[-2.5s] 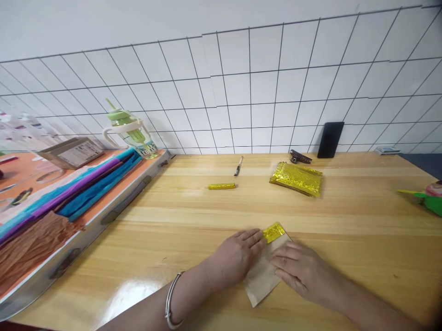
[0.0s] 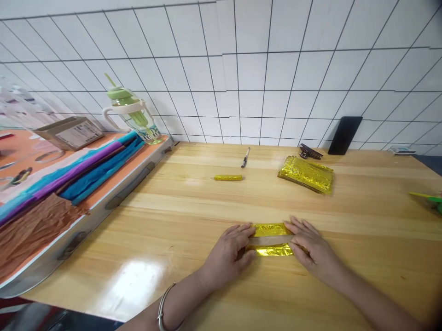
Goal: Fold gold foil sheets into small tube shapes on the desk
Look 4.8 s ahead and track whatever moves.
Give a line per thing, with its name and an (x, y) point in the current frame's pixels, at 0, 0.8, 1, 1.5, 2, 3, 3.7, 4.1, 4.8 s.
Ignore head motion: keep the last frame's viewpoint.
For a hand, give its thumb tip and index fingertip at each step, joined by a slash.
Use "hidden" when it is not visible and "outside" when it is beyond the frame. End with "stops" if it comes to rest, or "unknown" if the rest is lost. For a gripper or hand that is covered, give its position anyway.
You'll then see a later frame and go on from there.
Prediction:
left hand: (254, 253)/(255, 249) (251, 243)/(249, 249) (251, 243)/(249, 249) (249, 244)/(251, 240) (249, 243)/(256, 230) (252, 242)/(260, 233) (252, 242)/(260, 235) stops
right hand: (293, 246)/(290, 247) (291, 240)/(292, 244) (291, 238)/(292, 242) (291, 239)/(294, 244) (290, 238)/(294, 243) (288, 239)/(287, 230) stops

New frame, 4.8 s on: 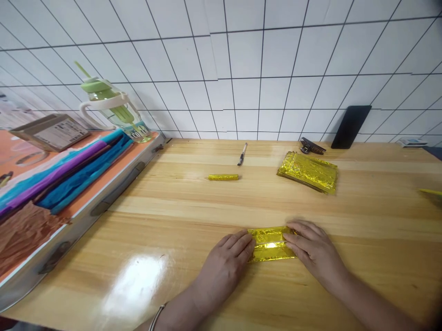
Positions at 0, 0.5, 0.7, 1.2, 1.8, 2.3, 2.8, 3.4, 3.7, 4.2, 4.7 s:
gold foil sheet with brown paper backing: (270, 245) (271, 247) (271, 247) (273, 248) (276, 246) (278, 248) (277, 253) (277, 252) (280, 253) (281, 249) (272, 251)
left hand: (249, 255)/(258, 243) (251, 260)/(259, 246) (252, 261)/(260, 248) (259, 255)/(258, 251) (264, 257)/(272, 256) (289, 314)/(283, 248) (290, 329)/(282, 250) (288, 328)/(282, 250) (287, 327)/(280, 248) (288, 325)/(291, 266) (291, 325)/(282, 243)
right hand: (291, 243)/(284, 237) (293, 244)/(286, 237) (292, 244)/(285, 238) (293, 245)/(286, 240) (293, 245)/(285, 240) (293, 246)/(286, 239) (298, 252)/(287, 239) (300, 295)/(290, 268) (326, 295)/(313, 268) (246, 260)/(246, 229) (272, 266)/(270, 230)

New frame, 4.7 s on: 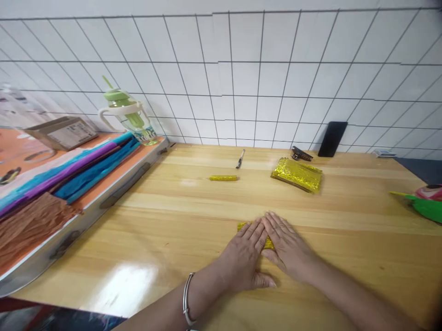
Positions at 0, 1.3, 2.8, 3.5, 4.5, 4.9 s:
left hand: (278, 290)/(272, 228) (270, 288)/(267, 232) (252, 262)/(265, 244) (242, 255)/(251, 246) (240, 247)/(243, 244) (237, 241)/(243, 238)
right hand: (264, 250)/(263, 220) (266, 251)/(266, 222) (284, 254)/(270, 244) (292, 252)/(278, 243) (290, 249)/(281, 242) (290, 243)/(283, 234)

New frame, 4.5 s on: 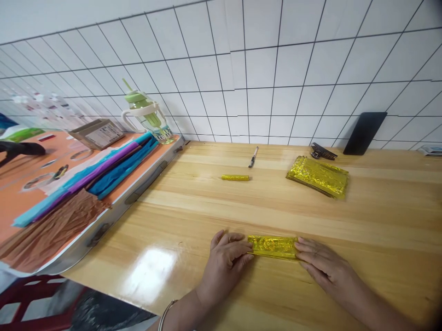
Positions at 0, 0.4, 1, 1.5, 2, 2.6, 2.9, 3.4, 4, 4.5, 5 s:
gold foil sheet with brown paper backing: (273, 247) (273, 243) (275, 245) (275, 245) (275, 244) (275, 244) (275, 245) (277, 239) (278, 238) (276, 235) (275, 240)
left hand: (250, 255)/(254, 252) (248, 249)/(254, 246) (248, 243)/(250, 246) (250, 243)/(252, 244) (249, 243)/(252, 244) (250, 242)/(252, 242) (249, 243)/(252, 241) (254, 246)/(261, 241) (285, 270)/(291, 259) (267, 246)/(274, 246) (264, 251)/(275, 250)
right hand: (307, 264)/(296, 255) (307, 257)/(299, 246) (304, 250)/(299, 241) (303, 249)/(298, 240) (303, 250)/(298, 240) (303, 250)/(298, 241) (303, 250)/(298, 240) (303, 258)/(294, 251) (300, 267)/(289, 262) (301, 261)/(291, 246) (299, 261)/(288, 255)

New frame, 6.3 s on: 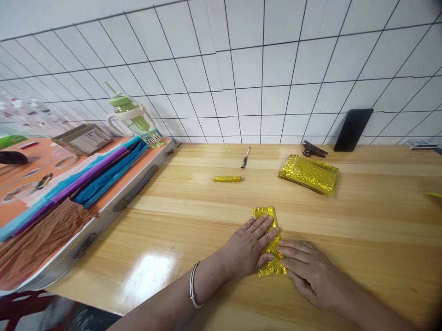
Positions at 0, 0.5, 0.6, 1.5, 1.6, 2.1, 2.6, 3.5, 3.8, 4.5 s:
left hand: (274, 258)/(280, 229) (271, 254)/(279, 230) (270, 253)/(279, 230) (276, 239)/(281, 216) (276, 240)/(281, 215) (271, 261)/(283, 241) (274, 258)/(282, 230) (277, 250)/(284, 244) (277, 258)/(286, 241) (283, 287)/(285, 255)
right hand: (294, 271)/(279, 265) (288, 291)/(272, 282) (287, 296)/(271, 288) (287, 301)/(267, 287) (288, 299)/(267, 287) (289, 305)/(268, 291) (290, 305)/(268, 290) (290, 309)/(269, 292) (291, 312)/(272, 302) (261, 242)/(247, 233)

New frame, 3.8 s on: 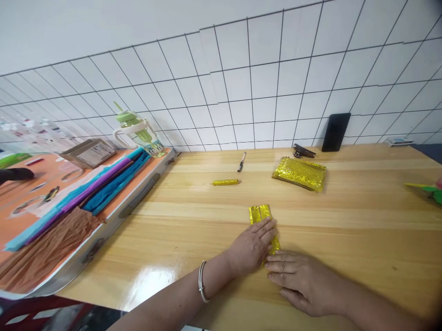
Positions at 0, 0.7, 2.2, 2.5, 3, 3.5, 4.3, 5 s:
gold foil sheet with brown paper backing: (264, 235) (265, 236) (259, 230) (260, 230) (260, 230) (260, 233) (260, 241) (266, 258)
left hand: (272, 248)/(279, 232) (277, 271)/(279, 244) (274, 271)/(282, 242) (275, 273)/(281, 241) (275, 280)/(281, 240) (278, 292)/(283, 245) outside/(286, 274) outside/(290, 325)
right hand: (284, 290)/(267, 284) (255, 232)/(243, 226) (262, 209)/(255, 206) (262, 209)/(255, 206) (254, 209)/(247, 202) (238, 215)/(233, 200) (238, 216)/(233, 201) (293, 290)/(276, 271)

